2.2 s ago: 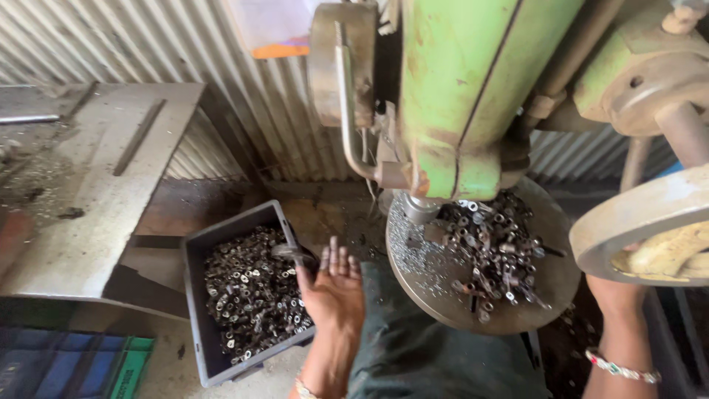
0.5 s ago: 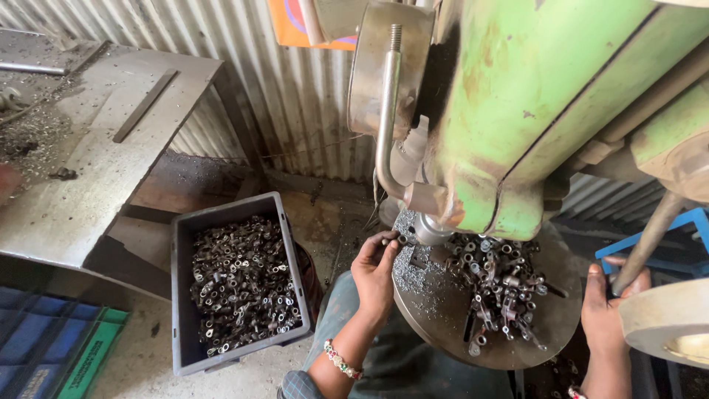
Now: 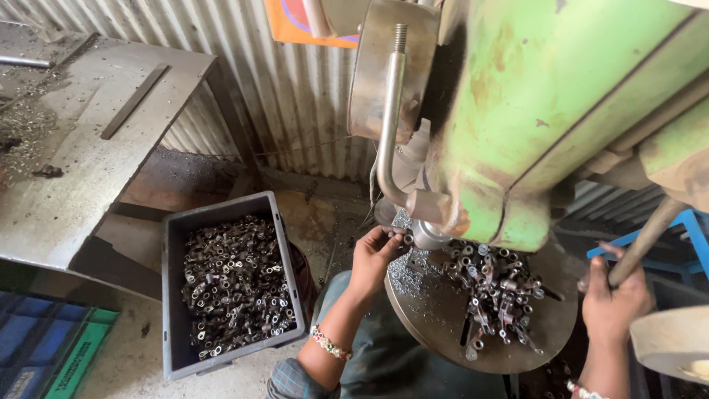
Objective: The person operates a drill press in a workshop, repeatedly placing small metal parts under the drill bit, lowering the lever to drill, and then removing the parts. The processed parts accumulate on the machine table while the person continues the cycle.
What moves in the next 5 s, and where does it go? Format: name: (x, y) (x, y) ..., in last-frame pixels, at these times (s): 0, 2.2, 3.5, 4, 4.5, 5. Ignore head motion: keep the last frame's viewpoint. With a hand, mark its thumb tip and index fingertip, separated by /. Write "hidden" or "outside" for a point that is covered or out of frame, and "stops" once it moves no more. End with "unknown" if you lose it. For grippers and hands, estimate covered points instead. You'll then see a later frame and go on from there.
drill press feed lever: (644, 242) (651, 227) (642, 237) stops
small metal eyelet part: (403, 236) (294, 230) hidden hidden hidden hidden
small metal eyelet part: hidden hidden (387, 246) (403, 240) (407, 240) (396, 237)
left hand: (400, 237)/(404, 232) (301, 235)/(317, 231) (384, 251)/(386, 243) (400, 244)/(401, 239) (405, 241)/(406, 235) (395, 239)/(393, 237)
right hand: (592, 260)/(603, 248) (592, 276)/(595, 275) (576, 262)/(596, 265) (580, 262)/(598, 264) (586, 161)/(593, 156) (594, 255)/(587, 250)

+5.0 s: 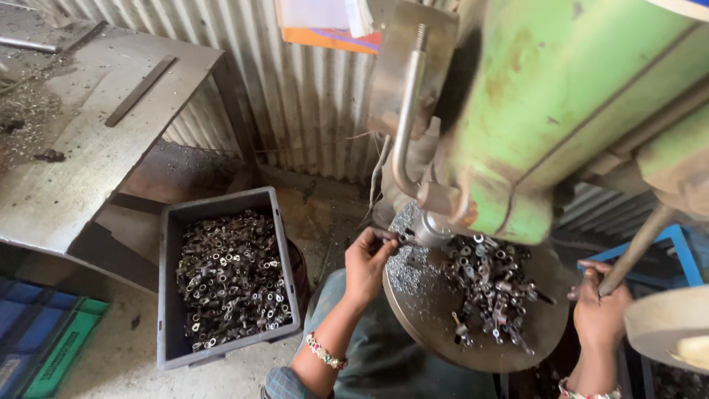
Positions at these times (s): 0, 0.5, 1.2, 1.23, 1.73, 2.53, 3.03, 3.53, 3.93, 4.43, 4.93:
drill press feed lever: (635, 250) (627, 245) (637, 255) (636, 253) (634, 242) (631, 225) (626, 234) (621, 242) (622, 248) (629, 245) (636, 243)
small metal eyelet part: (394, 237) (387, 237) (405, 240) (405, 240) (408, 231) hidden hidden hidden hidden hidden hidden
small metal eyelet part: hidden hidden hidden hidden hidden hidden (397, 277) (394, 243) (399, 236) (403, 237) (380, 232)
left hand: (394, 239)/(392, 238) (387, 226)/(386, 236) (403, 231)/(399, 240) (402, 232)/(398, 241) (412, 223)/(410, 230) (440, 329)/(452, 313) (406, 284)/(394, 277) (392, 249)/(393, 234) (396, 234)/(402, 228) (403, 237)/(403, 238) (377, 220)/(370, 236)
right hand: (586, 263)/(579, 258) (583, 269)/(580, 266) (590, 271)/(582, 266) (589, 267)/(581, 262) (568, 169)/(572, 169) (567, 273)/(583, 273) (557, 260)/(555, 271) (566, 264)/(584, 267) (569, 264)/(591, 263) (585, 153)/(602, 144) (585, 278)/(589, 274)

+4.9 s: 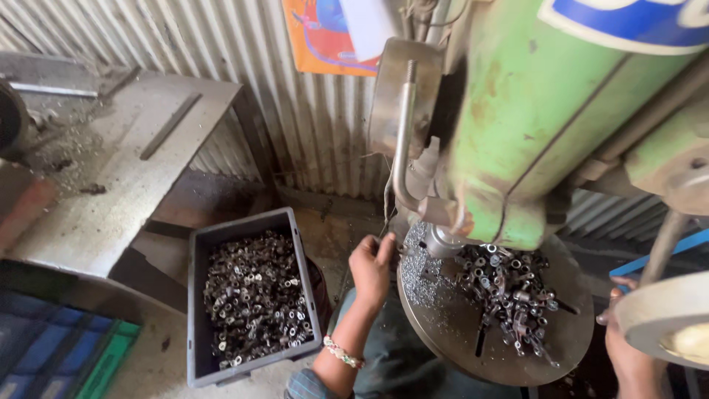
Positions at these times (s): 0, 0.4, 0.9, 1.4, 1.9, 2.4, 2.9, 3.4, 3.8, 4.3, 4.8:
drill press feed lever: (662, 248) (654, 238) (641, 256) (629, 209) (627, 239) (615, 187) (665, 253) (599, 190) (654, 241) (650, 225) (655, 229)
small metal eyelet part: (397, 248) (404, 248) (413, 250) (423, 252) (421, 262) (417, 245) (414, 245) (400, 261) (386, 275) (390, 272) (394, 289)
left hand: (392, 236)/(386, 252) (402, 236)/(390, 253) (415, 242)/(415, 258) (420, 242)/(426, 251) (419, 251)/(420, 257) (419, 233)/(422, 241) (416, 236)/(418, 248) (416, 231)/(422, 242) (365, 262)/(376, 282) (375, 282)/(379, 280) (377, 292)/(379, 290)
right hand: (612, 287)/(616, 283) (602, 301)/(613, 284) (604, 269)/(601, 259) (590, 216)/(595, 215) (599, 220)/(604, 218) (599, 177)/(597, 168) (617, 292)/(640, 289) (566, 178)/(619, 164) (583, 292)/(606, 300) (580, 281)/(611, 284) (584, 280)/(610, 285)

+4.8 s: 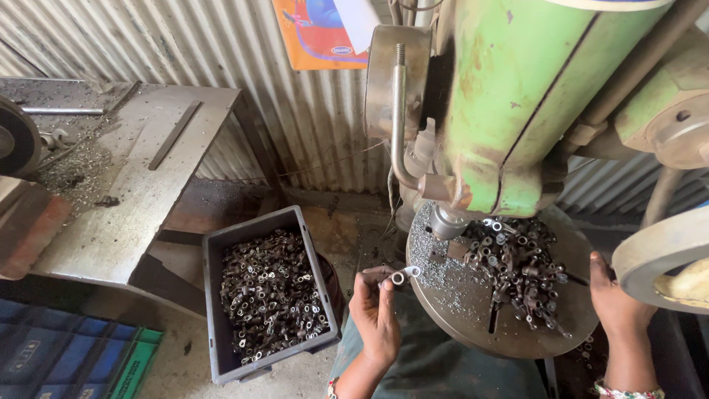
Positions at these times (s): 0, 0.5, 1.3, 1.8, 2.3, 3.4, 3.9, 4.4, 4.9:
drill press feed lever: (661, 197) (660, 205) (638, 259) (673, 223) (681, 227) hidden (685, 229) (663, 207) (665, 214)
small metal eyelet part: hidden hidden hidden (418, 238) (431, 240) (436, 242) (425, 249) (433, 244) (433, 237)
left hand: (387, 278)/(389, 277) (325, 272)/(336, 266) (498, 306)/(476, 285) (424, 246)/(417, 234) (428, 244)/(425, 232) (434, 238)/(437, 238) (415, 230)/(409, 251) (430, 232)/(431, 249) (417, 226)/(422, 232)
right hand: (593, 253)/(620, 257) (593, 256)/(624, 250) (603, 262)/(627, 256) (605, 255)/(639, 256) (610, 260)/(644, 258) (589, 147)/(594, 143) (633, 260)/(626, 255) (611, 211)/(608, 203) (579, 202)/(588, 190)

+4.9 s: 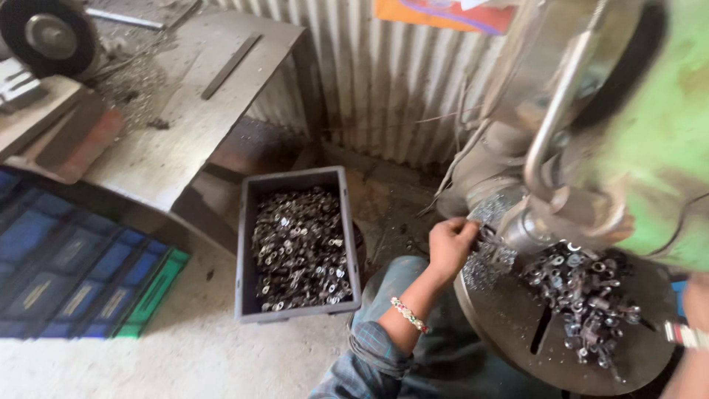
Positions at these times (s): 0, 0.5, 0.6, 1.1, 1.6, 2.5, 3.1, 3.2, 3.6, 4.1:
small metal eyelet part: (486, 234) (498, 310) hidden hidden hidden hidden hidden hidden hidden hidden
left hand: (471, 218)/(474, 225) (506, 317)/(504, 311) (533, 356)/(539, 345) (572, 382)/(588, 371) (547, 362)/(568, 356) (479, 235)/(483, 229) (486, 233)/(484, 232) (486, 232)/(485, 232) (473, 218)/(465, 229) (472, 220)/(466, 233)
right hand: (672, 235)/(689, 225) (685, 304)/outside (682, 306)/outside (679, 300)/(704, 296) (693, 304)/outside (702, 301)/outside outside outside outside outside

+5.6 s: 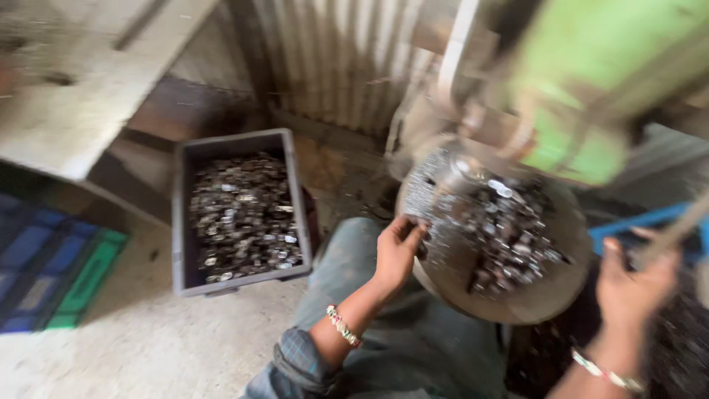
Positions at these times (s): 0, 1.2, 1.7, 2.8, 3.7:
drill press feed lever: (672, 231) (668, 239) (705, 219) (697, 220) hidden
small metal eyelet part: hidden (416, 213) (433, 187) (417, 180) (435, 188)
left hand: (421, 226)/(423, 224) (419, 214)/(413, 206) (428, 186)/(426, 181) (415, 171)/(405, 186) (437, 173)/(432, 183)
right hand: (607, 247)/(632, 242) (617, 241)/(640, 234) (619, 237)/(642, 233) (630, 238)/(623, 235) (612, 125)/(614, 120)

